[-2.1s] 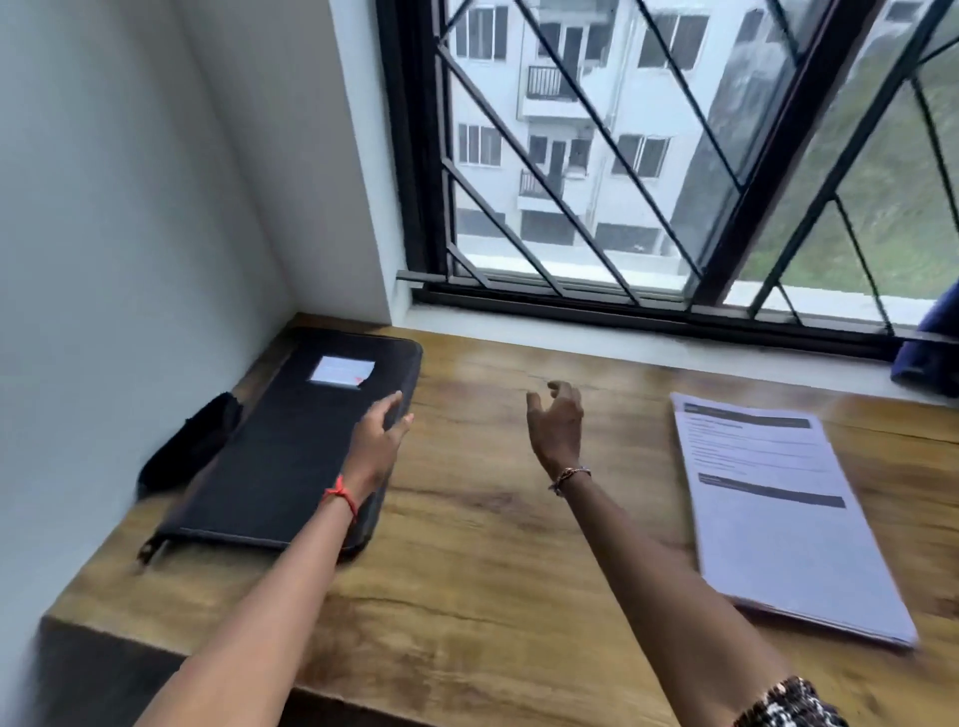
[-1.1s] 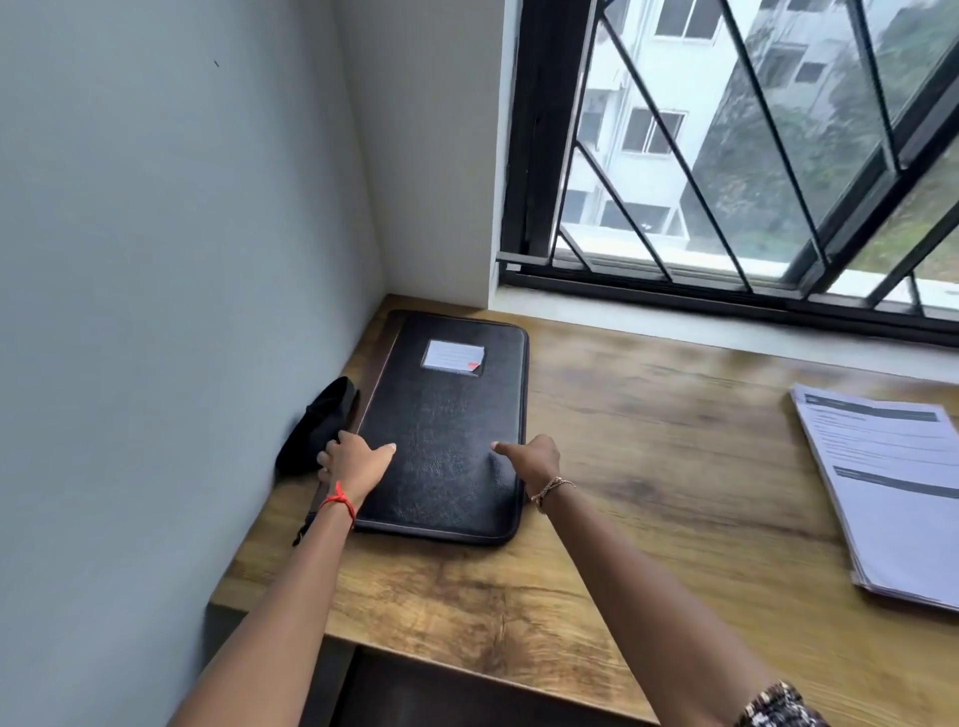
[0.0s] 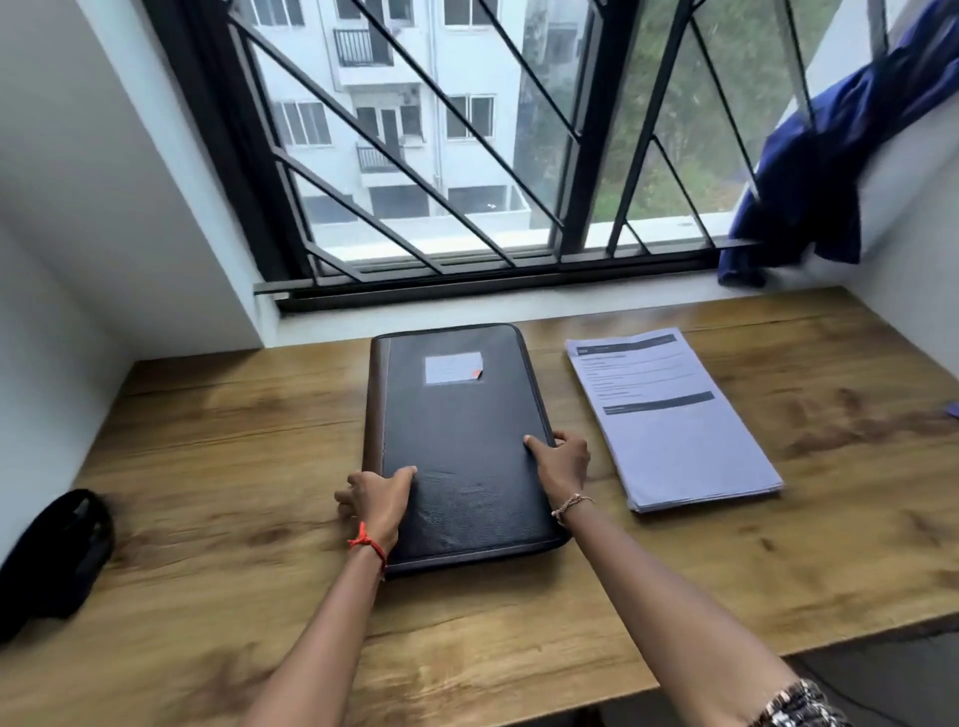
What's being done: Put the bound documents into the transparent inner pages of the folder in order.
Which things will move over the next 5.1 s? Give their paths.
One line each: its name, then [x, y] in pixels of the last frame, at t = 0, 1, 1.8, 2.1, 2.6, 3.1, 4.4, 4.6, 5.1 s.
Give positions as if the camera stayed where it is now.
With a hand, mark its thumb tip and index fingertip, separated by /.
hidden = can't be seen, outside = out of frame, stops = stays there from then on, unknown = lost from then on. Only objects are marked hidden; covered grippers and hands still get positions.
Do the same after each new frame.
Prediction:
black zippered folder: [458, 442] [480, 443] [480, 443] [480, 443] [491, 437] [502, 439] [525, 439] [534, 439] [534, 439]
bound document with two dark stripes: [667, 414] [657, 416] [714, 412] [724, 407] stops
stack of printed documents: [670, 421] [660, 424] [716, 420] [727, 414] stops
left hand: [421, 466]/[373, 488] [613, 433]/[617, 433] [673, 430]/[669, 433] [602, 404]/[587, 388] [434, 446]/[396, 455] [456, 446]/[408, 455] [498, 459]/[462, 438] [499, 460]/[464, 440] [491, 424]/[452, 403]
right hand: [522, 437]/[545, 436] [707, 400]/[725, 403] [764, 399]/[769, 408] [696, 378]/[696, 372] [561, 424]/[577, 428] [571, 423]/[584, 431] [608, 436]/[609, 438] [608, 440]/[610, 439] [616, 396]/[614, 410]

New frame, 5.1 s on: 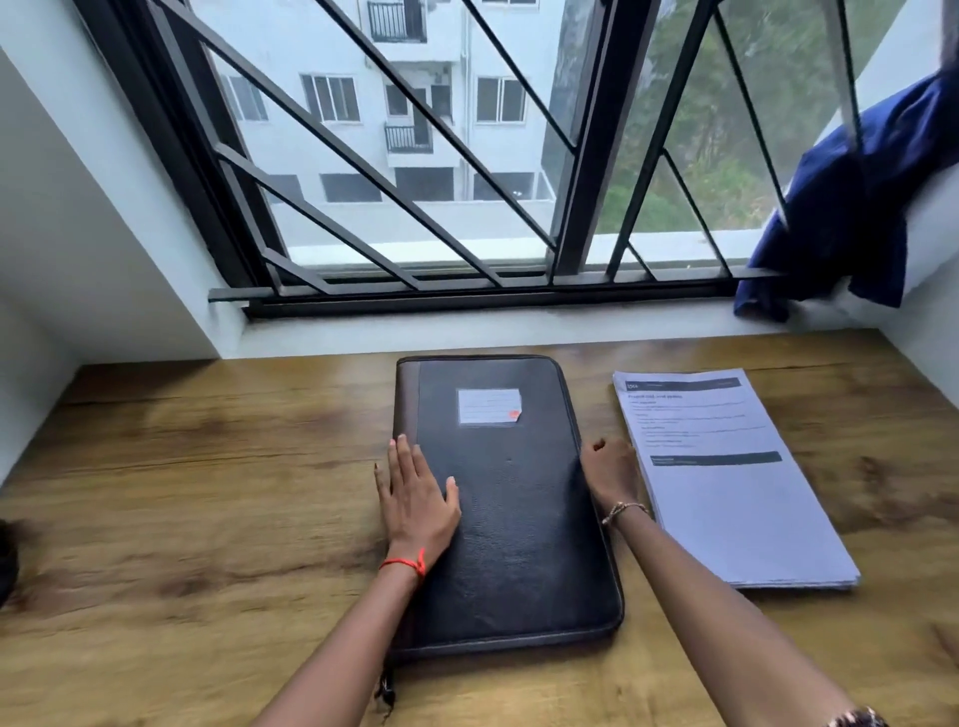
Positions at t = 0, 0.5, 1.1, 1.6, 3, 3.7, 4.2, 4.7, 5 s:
left hand: [449, 473]/[410, 443] [454, 394]/[419, 361] [454, 391]/[413, 378] [455, 392]/[412, 373] [458, 387]/[413, 367] [460, 387]/[413, 366] [459, 387]/[412, 366] [455, 388]/[418, 361] [505, 413]/[473, 379]
right hand: [597, 448]/[593, 465] [498, 347]/[496, 353] [410, 356]/[402, 360] [414, 364]/[409, 369] [497, 354]/[492, 359] [532, 357]/[527, 358] [557, 363]/[551, 363] [566, 389]/[559, 383] [570, 416]/[565, 411]

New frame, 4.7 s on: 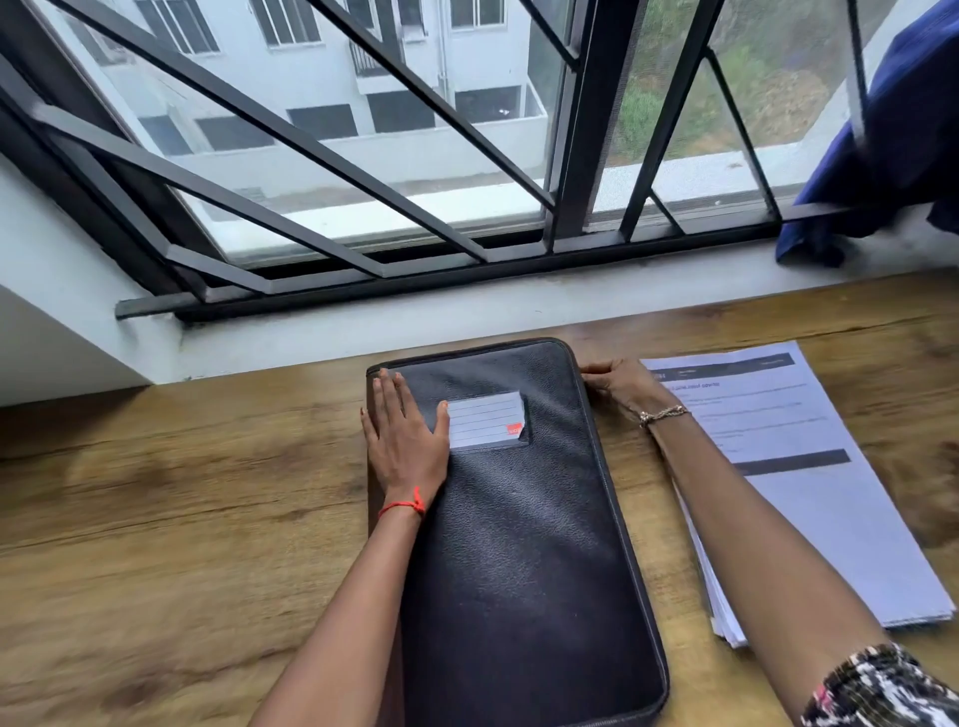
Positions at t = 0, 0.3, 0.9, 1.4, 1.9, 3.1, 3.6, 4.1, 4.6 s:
black zippered folder: [502, 522] [502, 522] [502, 522] [502, 522] [502, 522] [500, 529] [495, 544] [497, 548] [487, 567]
left hand: [440, 402]/[391, 370] [504, 439]/[461, 391] [590, 584]/[543, 522] [631, 714]/[590, 573] outside/[586, 603] [640, 703]/[592, 604] outside/[592, 602] outside/[519, 643] outside/[494, 663]
right hand: [577, 385]/[568, 378] [584, 420]/[577, 411] [605, 499]/[601, 487] [620, 561]/[615, 544] [633, 623]/[631, 617] [654, 621]/[648, 593] [659, 661]/[658, 640] [610, 704]/[615, 688] outside

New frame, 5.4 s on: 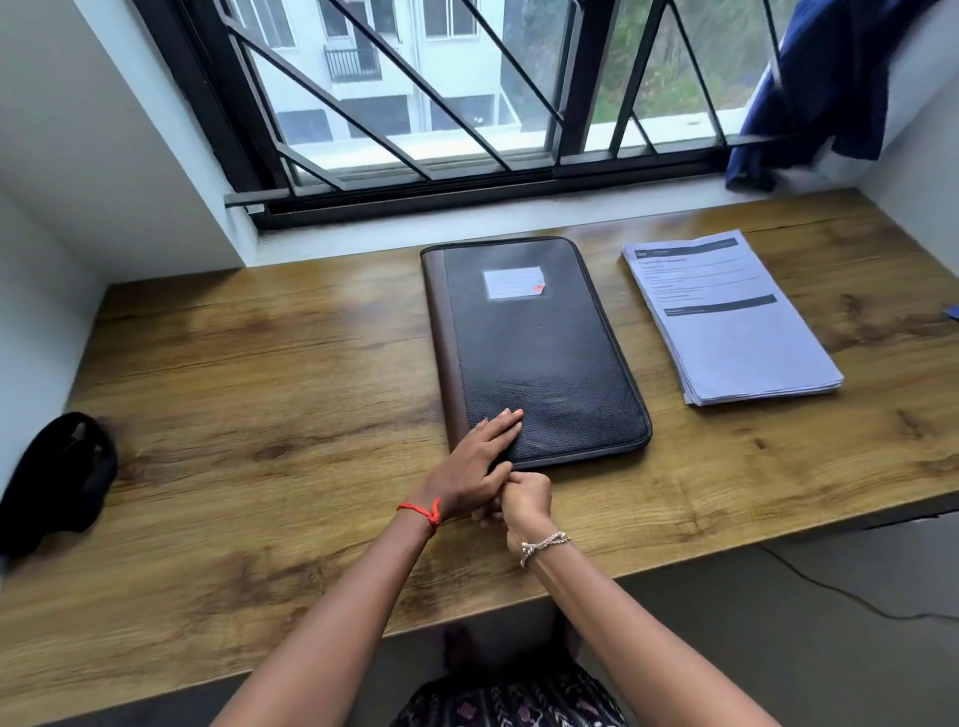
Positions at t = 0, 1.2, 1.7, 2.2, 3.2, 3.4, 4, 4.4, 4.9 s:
black zippered folder: [532, 348] [537, 341] [517, 339] [432, 361] [454, 376] stops
left hand: [505, 461]/[520, 418] [537, 449]/[518, 391] [501, 435]/[464, 393] [405, 451]/[426, 489] [428, 459]/[460, 497] [480, 395]/[499, 442] [649, 295]/[656, 318] [657, 303]/[655, 311] [679, 303]/[665, 277]
right hand: [499, 481]/[484, 494] [631, 368]/[654, 382] [567, 274]/[585, 286] [512, 363]/[520, 360] [617, 394]/[637, 368] [616, 387]/[640, 367] [754, 295]/[748, 293] [750, 295]/[770, 295] [749, 296]/[766, 300]

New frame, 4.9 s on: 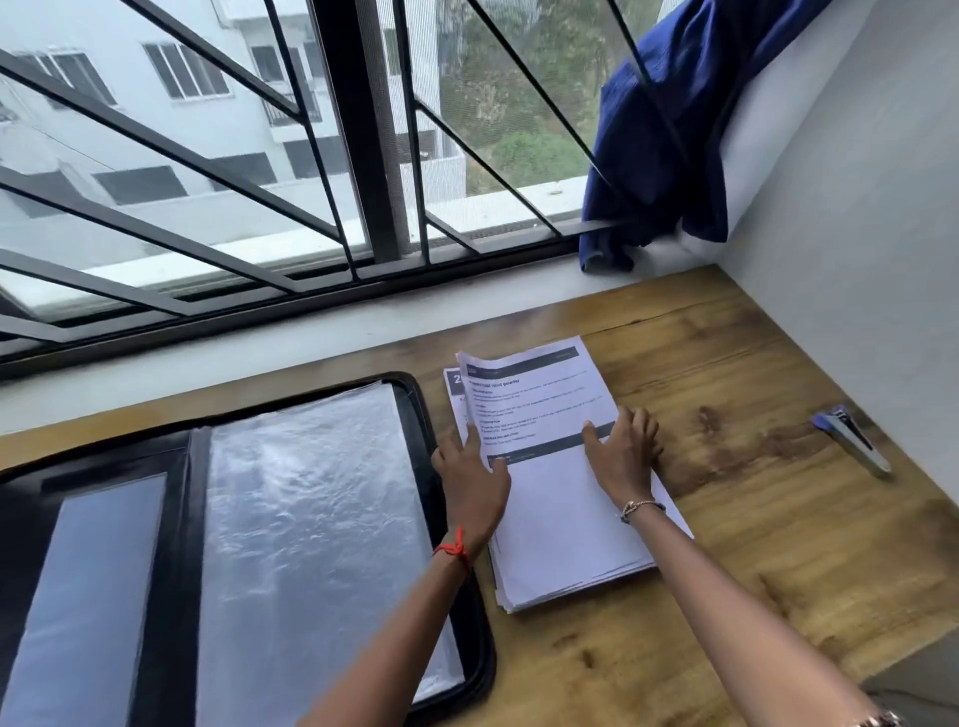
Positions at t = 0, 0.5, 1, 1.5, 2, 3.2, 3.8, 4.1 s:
bound document with two dark stripes: [554, 462] [557, 463] [494, 440] [359, 452] [415, 368] [317, 268] [214, 273] [201, 282]
left hand: [495, 455]/[482, 417] [508, 453]/[488, 412] [433, 447]/[407, 393] [268, 448]/[260, 415] [239, 445]/[243, 422] [237, 427]/[244, 440] [242, 437]/[242, 440] [235, 434]/[242, 441]
right hand: [590, 423]/[612, 424] [589, 423]/[612, 421] [545, 366]/[557, 372] [408, 432]/[404, 407] [453, 378]/[451, 351] [356, 289]/[363, 259] [268, 259]/[258, 228] [250, 250]/[219, 231]

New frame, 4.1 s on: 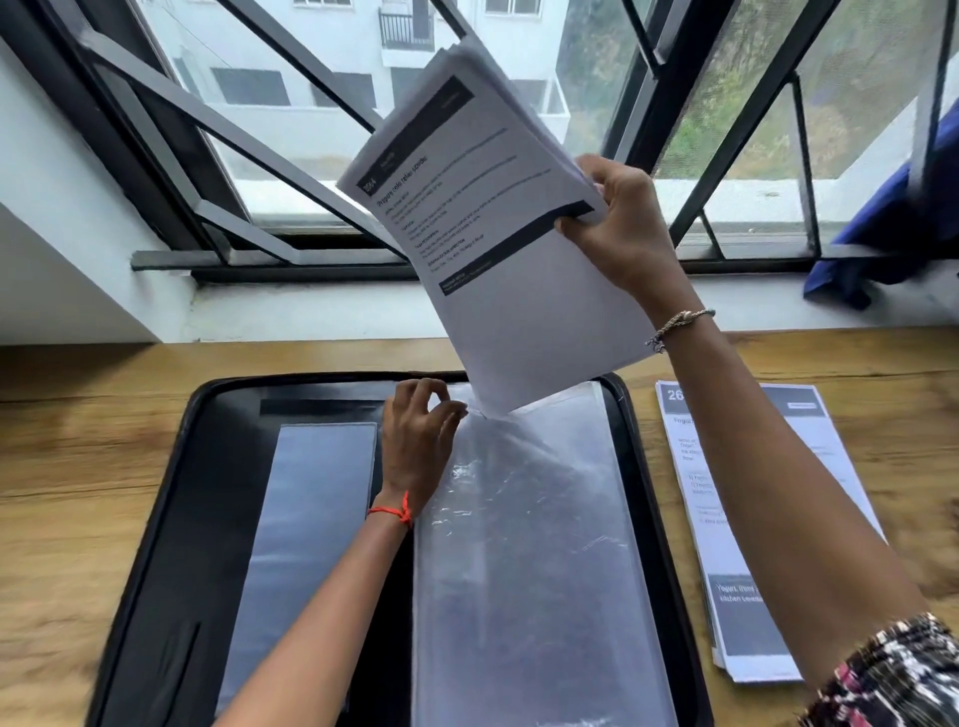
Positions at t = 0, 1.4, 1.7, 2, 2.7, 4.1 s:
bound document with two dark stripes: [506, 247] [448, 250] [461, 259] [458, 257] [471, 263] [507, 377]
left hand: [457, 405]/[456, 412] [541, 400]/[531, 398] [545, 391]/[546, 386] [558, 394]/[559, 386] [561, 392]/[560, 392] [574, 385]/[575, 367]
right hand: [560, 220]/[547, 195] [497, 244]/[494, 219] [506, 258]/[510, 240] [502, 254]/[507, 238] [514, 262]/[518, 248] [553, 358]/[554, 358]

